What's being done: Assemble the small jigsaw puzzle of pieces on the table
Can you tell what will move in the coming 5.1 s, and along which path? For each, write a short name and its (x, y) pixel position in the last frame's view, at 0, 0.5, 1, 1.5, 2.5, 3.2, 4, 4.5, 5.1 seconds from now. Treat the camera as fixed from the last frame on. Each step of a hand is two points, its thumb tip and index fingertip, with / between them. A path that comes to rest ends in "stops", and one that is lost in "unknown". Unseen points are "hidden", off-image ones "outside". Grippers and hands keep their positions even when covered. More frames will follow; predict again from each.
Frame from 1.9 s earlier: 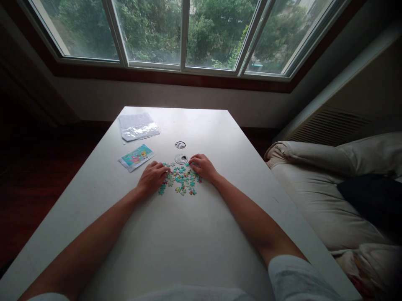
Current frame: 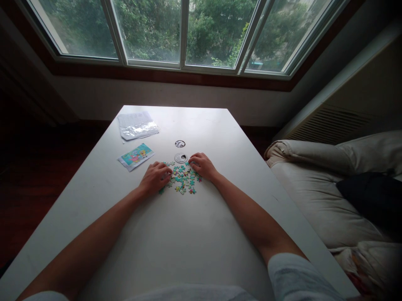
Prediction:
left hand: (170, 175)/(172, 174) (169, 173)/(170, 174) (170, 175)/(172, 175) (174, 186)/(174, 188) (171, 192)/(171, 189) stops
right hand: (192, 164)/(188, 164) (191, 164)/(188, 164) (191, 164)/(188, 164) (192, 164)/(189, 164) (180, 189)/(180, 186) (180, 188)/(179, 184) (181, 188)/(179, 189) (179, 189)/(179, 189) (181, 185)/(180, 186)

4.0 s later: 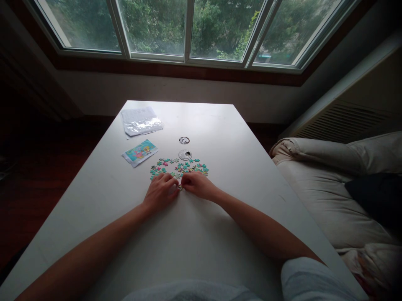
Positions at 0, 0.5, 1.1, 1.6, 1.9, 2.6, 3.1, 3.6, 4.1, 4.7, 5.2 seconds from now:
left hand: (178, 189)/(178, 187) (178, 189)/(179, 186) (178, 189)/(178, 186) (175, 186)/(177, 185) (176, 187)/(178, 187) (176, 188)/(179, 187) (177, 189)/(180, 189) (177, 188)/(179, 187) (177, 188)/(177, 189) (172, 182)/(176, 183) (169, 179)/(171, 180)
right hand: (186, 186)/(184, 187) (184, 186)/(184, 187) (186, 183)/(185, 184) (189, 177)/(187, 178) (188, 178)/(187, 179) (186, 182)/(185, 183) (184, 186)/(184, 185) (184, 190)/(183, 187) (184, 189)/(181, 188) (185, 183)/(180, 183) (179, 185)/(173, 189)

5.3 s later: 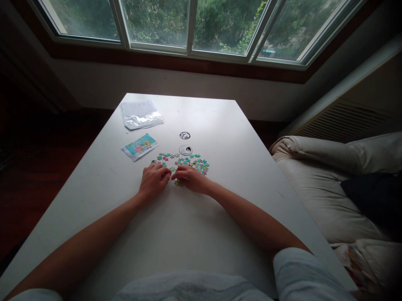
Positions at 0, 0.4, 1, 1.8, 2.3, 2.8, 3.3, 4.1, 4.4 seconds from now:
left hand: (169, 173)/(171, 175) (173, 183)/(178, 180) (176, 184)/(176, 181) (175, 183)/(177, 181) (175, 182)/(176, 180) (175, 182)/(176, 182) (174, 182)/(176, 178) stops
right hand: (179, 177)/(172, 182) (183, 185)/(181, 181) (182, 183)/(182, 181) (182, 183)/(182, 180) stops

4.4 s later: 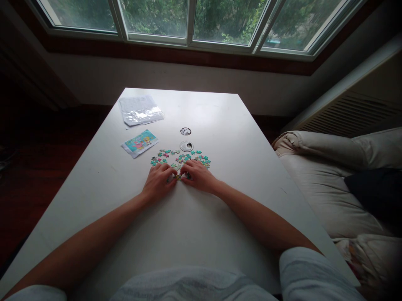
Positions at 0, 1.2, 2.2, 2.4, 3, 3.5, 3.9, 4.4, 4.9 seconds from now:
right hand: (183, 179)/(182, 175) (183, 176)/(181, 175) (185, 169)/(185, 168) (186, 167)/(184, 167) (183, 175)/(181, 176) (182, 172)/(181, 174) stops

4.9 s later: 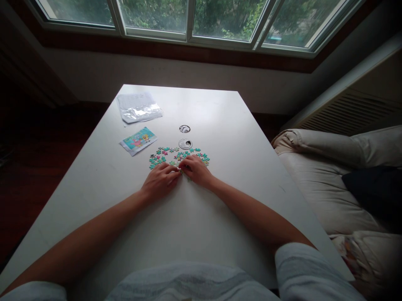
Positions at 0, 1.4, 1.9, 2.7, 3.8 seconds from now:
right hand: (182, 168)/(179, 169) (182, 172)/(182, 171) (182, 173)/(182, 171) (182, 172)/(183, 172) (190, 162)/(188, 163)

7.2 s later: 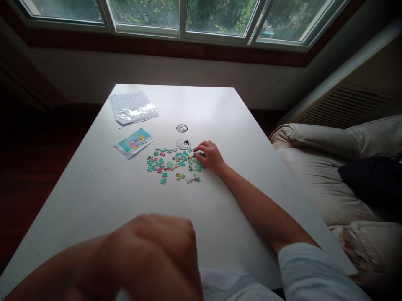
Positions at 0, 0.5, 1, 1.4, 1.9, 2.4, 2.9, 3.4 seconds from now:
pale multicolored jigsaw piece: (191, 155) (191, 155) (189, 159) (176, 171) stops
left hand: outside/(193, 287) (166, 181)/(170, 179) (170, 189)/(180, 180) (167, 182)/(176, 176) (166, 183)/(174, 180) (170, 190)/(179, 185) (172, 193)/(178, 188) (169, 185)/(172, 183)
right hand: (196, 154)/(195, 153) (192, 156)/(192, 155) (191, 158)/(191, 158) (182, 176)/(177, 175) (178, 177)/(176, 177) (180, 172)/(177, 172) (179, 173)/(179, 173) (179, 177)/(178, 173)

